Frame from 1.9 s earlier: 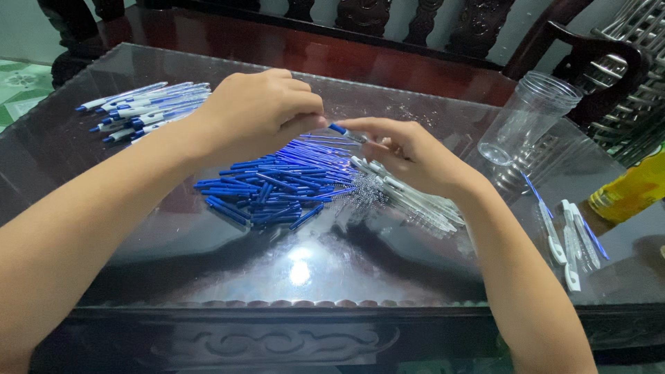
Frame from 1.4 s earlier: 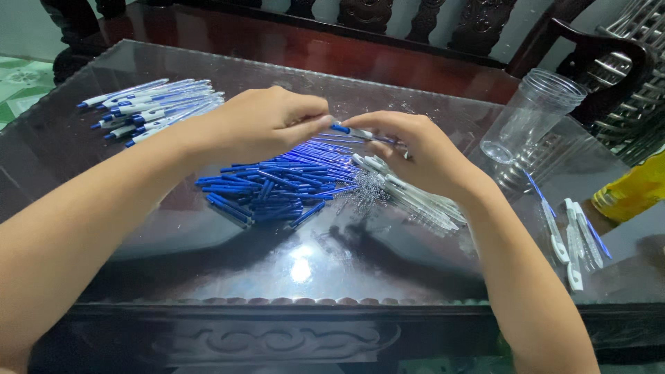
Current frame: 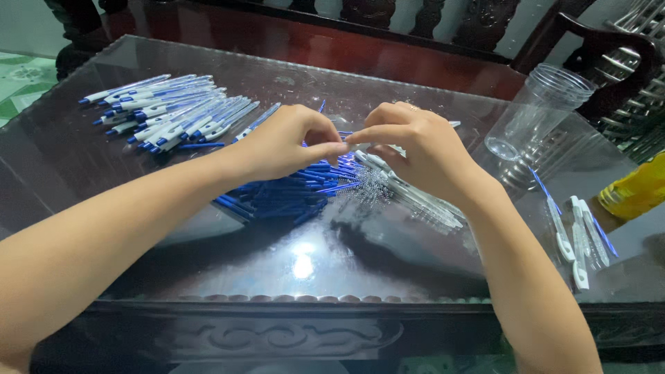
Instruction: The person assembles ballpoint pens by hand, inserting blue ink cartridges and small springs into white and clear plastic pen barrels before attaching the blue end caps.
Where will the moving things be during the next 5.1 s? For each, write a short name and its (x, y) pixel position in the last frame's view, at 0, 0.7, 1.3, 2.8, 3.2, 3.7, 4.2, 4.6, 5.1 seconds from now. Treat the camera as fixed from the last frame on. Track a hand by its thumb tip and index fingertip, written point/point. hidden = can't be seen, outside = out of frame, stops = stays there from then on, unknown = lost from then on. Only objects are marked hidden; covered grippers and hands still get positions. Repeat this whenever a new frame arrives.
white and clear pen: (387, 149) (399, 160) hidden hidden hidden hidden hidden hidden hidden
white and clear pen: (258, 122) (259, 120) (261, 119) (359, 133) (362, 145) (395, 129) (399, 137) (405, 162) hidden
left hand: (344, 154)/(343, 156) (305, 101)/(303, 117) (262, 133)/(244, 116) (335, 130)/(324, 134) (332, 148)/(325, 159) (280, 144)/(264, 156) (301, 114)/(302, 120) (288, 123)/(271, 109) (199, 137)/(197, 118)
right hand: (369, 148)/(353, 144) (399, 159)/(375, 153) (420, 140)/(414, 126) (359, 141)/(348, 125) (358, 149)/(341, 135) (390, 128)/(359, 114) (387, 146)/(364, 128) (400, 171)/(375, 157) (406, 138)/(396, 131)

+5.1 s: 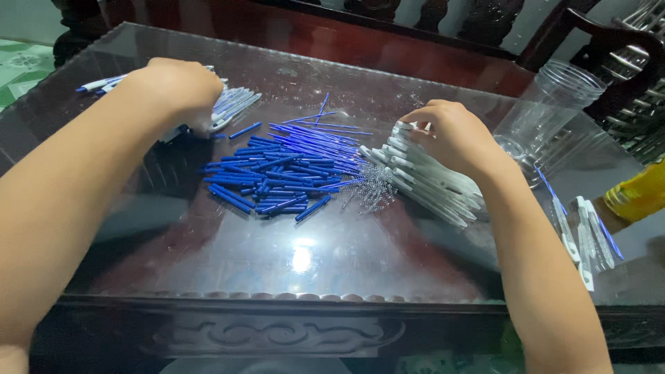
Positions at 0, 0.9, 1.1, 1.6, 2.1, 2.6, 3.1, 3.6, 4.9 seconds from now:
white and clear pen: (213, 112) (343, 104) (356, 125) (359, 132) (407, 130) (407, 133) (392, 137) (413, 166) hidden
blue pen end cap: hidden hidden hidden (331, 128) (295, 114) (281, 163) hidden hidden hidden
blue ink cartridge: hidden hidden hidden hidden (342, 112) (344, 114) (344, 125) (306, 115) hidden
left hand: (200, 128)/(198, 110) (317, 109)/(320, 122) (333, 102)/(316, 122) (334, 134)/(313, 131) (283, 108)/(268, 141) (276, 179)/(254, 185) (331, 129)/(321, 120) (298, 105)/(290, 103) (214, 112)/(209, 111)
right hand: (410, 133)/(401, 126) (348, 140)/(355, 73) (358, 138)/(347, 107) (365, 136)/(346, 125) (397, 126)/(358, 107) (397, 129)/(359, 114) (388, 133)/(347, 114) (404, 164)/(382, 158) (417, 128)/(413, 112)

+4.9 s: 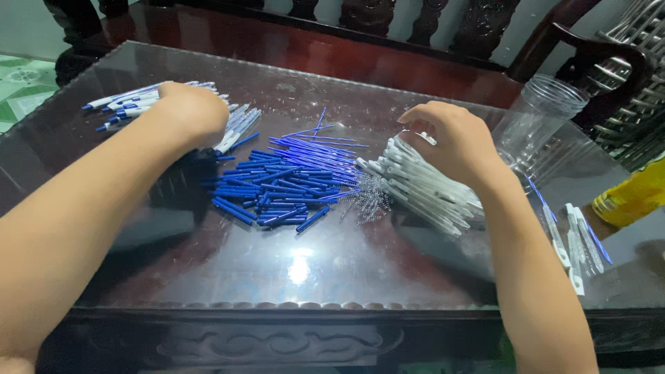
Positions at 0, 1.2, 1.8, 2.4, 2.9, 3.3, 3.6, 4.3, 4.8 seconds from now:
white and clear pen: (223, 125) (360, 136) (379, 145) (402, 140) (380, 159) (404, 164) (408, 173) hidden hidden
left hand: (212, 127)/(206, 125) (323, 135)/(320, 139) (318, 128)/(321, 140) (274, 151)/(264, 151) (341, 161)/(346, 166) (293, 132)/(295, 135) (276, 117)/(246, 124) (222, 133)/(215, 126) (215, 128)/(210, 128)
right hand: (408, 140)/(404, 125) (361, 141)/(351, 134) (374, 142)/(340, 124) (390, 138)/(362, 126) (362, 164)/(349, 156) (392, 167)/(373, 159) (393, 182)/(384, 170) (426, 149)/(405, 131) (410, 142)/(405, 118)

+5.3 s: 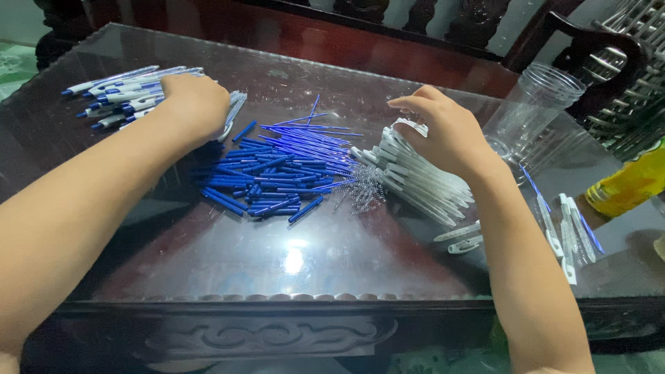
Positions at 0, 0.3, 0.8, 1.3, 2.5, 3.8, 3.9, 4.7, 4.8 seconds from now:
white and clear pen: (231, 114) (258, 76) (356, 133) (370, 140) (404, 156) hidden hidden hidden hidden
white and clear pen: hidden hidden hidden hidden hidden (370, 126) (370, 129) (403, 128) (407, 129)
left hand: (209, 117)/(205, 113) (237, 86)/(245, 91) (309, 104)/(295, 130) (303, 124)/(291, 139) (267, 111)/(251, 100) (328, 122)/(350, 118) (328, 119)/(345, 118) (276, 124)/(251, 148) (271, 136)/(250, 162)
right hand: (401, 130)/(394, 106) (378, 117)/(375, 81) (357, 137)/(360, 151) (361, 141)/(335, 122) (400, 163)/(385, 154) (364, 131)/(347, 113) (369, 128)/(351, 118) (385, 120)/(355, 109) (389, 119)/(359, 107)

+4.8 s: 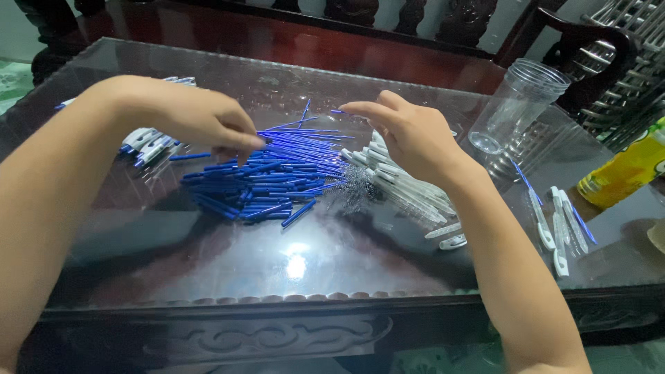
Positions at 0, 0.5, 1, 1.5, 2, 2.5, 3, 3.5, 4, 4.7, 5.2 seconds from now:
white and clear pen: (393, 129) (365, 141) (395, 157) hidden hidden hidden hidden hidden hidden hidden hidden
white and clear pen: hidden hidden hidden (208, 115) (207, 111) (338, 125) (335, 135) (367, 131) (377, 132) (404, 148) (422, 131)
left hand: (258, 142)/(238, 168) (294, 132)/(297, 132) (272, 126)/(257, 120) (193, 138)/(177, 119) (191, 110)/(193, 116) (309, 112)/(306, 125) (314, 136)/(293, 136) (298, 116)/(274, 145) (270, 168)/(244, 162) (254, 114)/(246, 112) (183, 134)/(174, 132)
right hand: (374, 120)/(344, 109) (357, 138)/(325, 125) (386, 165)/(365, 143) (403, 133)/(388, 117) (382, 134)/(374, 105) (337, 132)/(325, 99) (334, 137)/(326, 129) (348, 123)/(324, 110) (362, 128)/(332, 112) (378, 152)/(356, 150) (392, 149)/(377, 147)

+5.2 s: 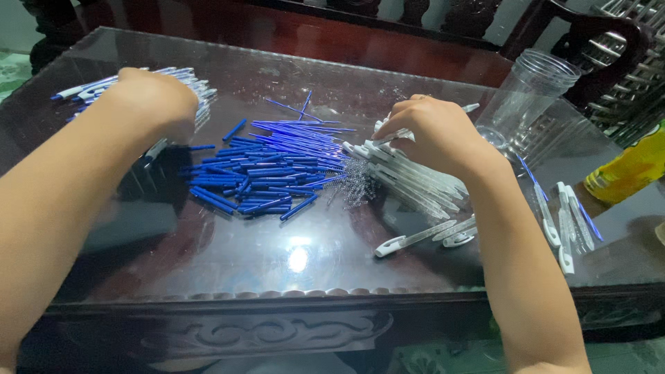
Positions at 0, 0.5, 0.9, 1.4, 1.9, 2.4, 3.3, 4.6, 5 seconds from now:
white and clear pen: hidden (198, 93) (338, 125) (341, 129) (374, 136) (383, 125) (406, 144) hidden hidden
left hand: (180, 126)/(172, 124) (185, 114)/(183, 107) (311, 105)/(303, 122) (295, 108)/(282, 124) (277, 121)/(266, 137) (272, 157)/(250, 149) (228, 106)/(202, 92) (306, 118)/(290, 112) (304, 129)/(289, 128)
right hand: (395, 143)/(379, 141) (405, 125)/(390, 107) (329, 134)/(314, 98) (344, 135)/(330, 121) (361, 134)/(326, 116) (375, 124)/(338, 108) (399, 158)/(381, 151) (344, 125)/(329, 117) (346, 131)/(335, 124)

